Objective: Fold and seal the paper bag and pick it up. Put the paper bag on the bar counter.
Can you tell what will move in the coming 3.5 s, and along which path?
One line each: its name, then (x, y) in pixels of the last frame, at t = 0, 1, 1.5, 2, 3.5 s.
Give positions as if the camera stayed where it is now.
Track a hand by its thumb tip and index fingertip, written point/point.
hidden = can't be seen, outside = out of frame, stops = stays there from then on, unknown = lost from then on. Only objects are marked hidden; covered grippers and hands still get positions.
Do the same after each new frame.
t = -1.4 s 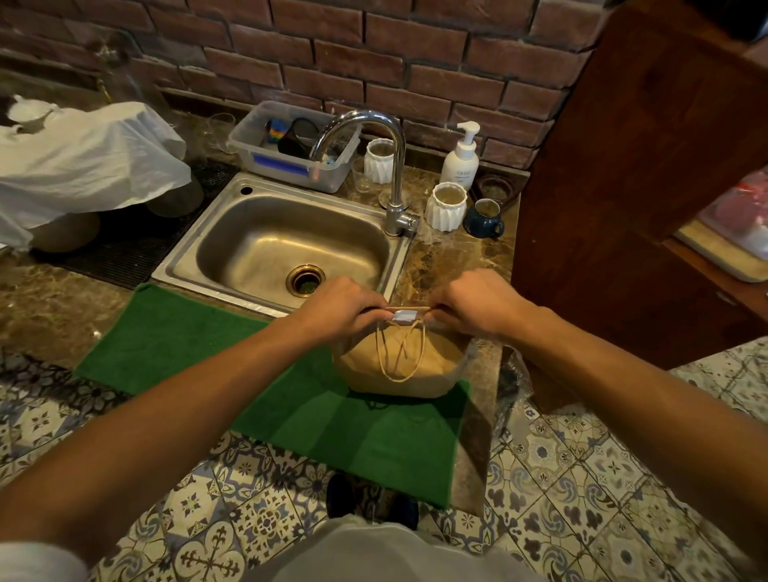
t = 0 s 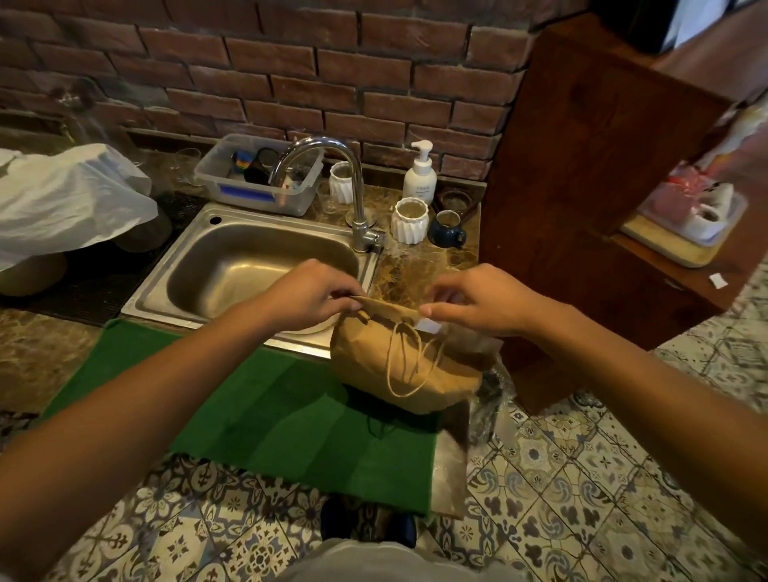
brown paper bag with handles: (408, 358) (709, 571) outside hidden hidden
left hand: (358, 306)/(366, 306) (684, 522)/(707, 495) outside unknown
right hand: (419, 311)/(422, 304) outside unknown

